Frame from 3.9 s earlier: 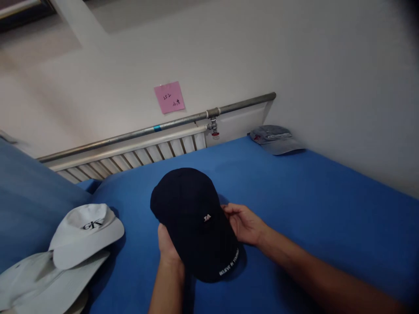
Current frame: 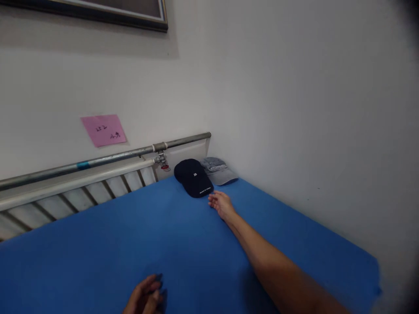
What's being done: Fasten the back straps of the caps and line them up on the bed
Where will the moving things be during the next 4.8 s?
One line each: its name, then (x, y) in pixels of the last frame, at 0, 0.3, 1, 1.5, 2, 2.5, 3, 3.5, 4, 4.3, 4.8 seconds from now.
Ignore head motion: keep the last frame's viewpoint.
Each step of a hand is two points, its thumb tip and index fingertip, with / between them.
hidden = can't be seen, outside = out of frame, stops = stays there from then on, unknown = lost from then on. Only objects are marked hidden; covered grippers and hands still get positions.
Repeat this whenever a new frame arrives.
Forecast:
white CK cap: hidden hidden hidden (79, 267) outside outside outside hidden hidden hidden hidden
right hand: (212, 191)/(212, 190) (186, 225)/(187, 219) (165, 272)/(162, 269) (166, 278)/(160, 253) (169, 274)/(168, 270) (178, 264)/(171, 269) outside (155, 306)/(161, 301) outside outside/(134, 313) outside

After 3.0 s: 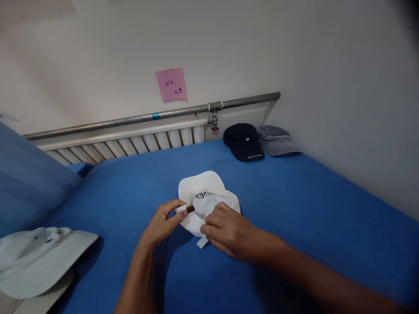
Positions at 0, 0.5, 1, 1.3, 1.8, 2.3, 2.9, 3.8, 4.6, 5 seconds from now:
white CK cap: (206, 199) (203, 217) (206, 218) (210, 219) (211, 219) (211, 219) (213, 221) (217, 221) (218, 224) (215, 227)
left hand: (188, 211)/(191, 212) (180, 211)/(181, 212) (190, 212)/(191, 211) (194, 213)/(193, 215) (195, 211)/(191, 215) (194, 211)/(191, 217) (196, 216)/(193, 220) (200, 220)/(194, 223) (199, 223)/(197, 226) (200, 226)/(196, 228)
right hand: (209, 234)/(205, 236) (219, 204)/(220, 205) (207, 216)/(201, 211) (205, 218)/(199, 207) (207, 211)/(207, 212) (207, 214)/(207, 215) (205, 220)/(204, 219) (207, 225)/(205, 217) (209, 221)/(209, 216) (202, 225)/(205, 218)

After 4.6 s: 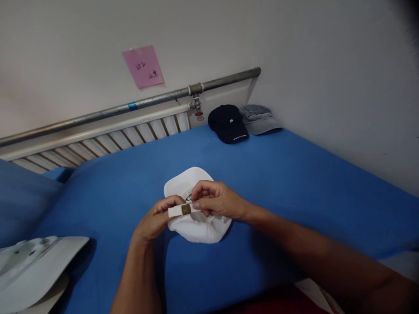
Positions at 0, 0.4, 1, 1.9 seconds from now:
right hand: (193, 206)/(193, 201) (186, 211)/(190, 204) (189, 212)/(189, 214) (190, 208)/(195, 212)

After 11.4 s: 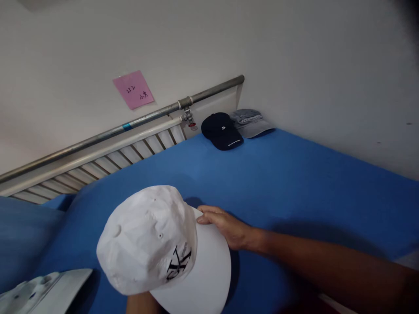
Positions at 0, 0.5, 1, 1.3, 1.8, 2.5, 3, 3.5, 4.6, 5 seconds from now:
white CK cap: (164, 249) (171, 241) (185, 205) (185, 205) (183, 209) (169, 201) (182, 164) (190, 143) (193, 146) (193, 146)
right hand: (197, 220)/(203, 219) (201, 213)/(205, 213) (209, 190)/(205, 190) (208, 190)/(203, 191) (207, 191)/(204, 193) (201, 210)/(199, 208) (201, 173)/(202, 172) (201, 150)/(203, 150) (206, 177)/(204, 175) (191, 207)/(188, 210)

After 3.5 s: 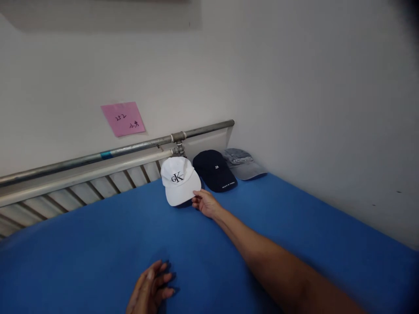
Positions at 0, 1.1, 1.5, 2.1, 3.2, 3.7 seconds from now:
left hand: (153, 268)/(159, 265) (160, 269)/(163, 262) outside outside (128, 277)/(122, 259) outside/(163, 310)
right hand: (191, 192)/(194, 191) (196, 231)/(193, 229) (173, 292)/(169, 296) (175, 296)/(171, 302) (202, 268)/(205, 264) (193, 256)/(189, 251)

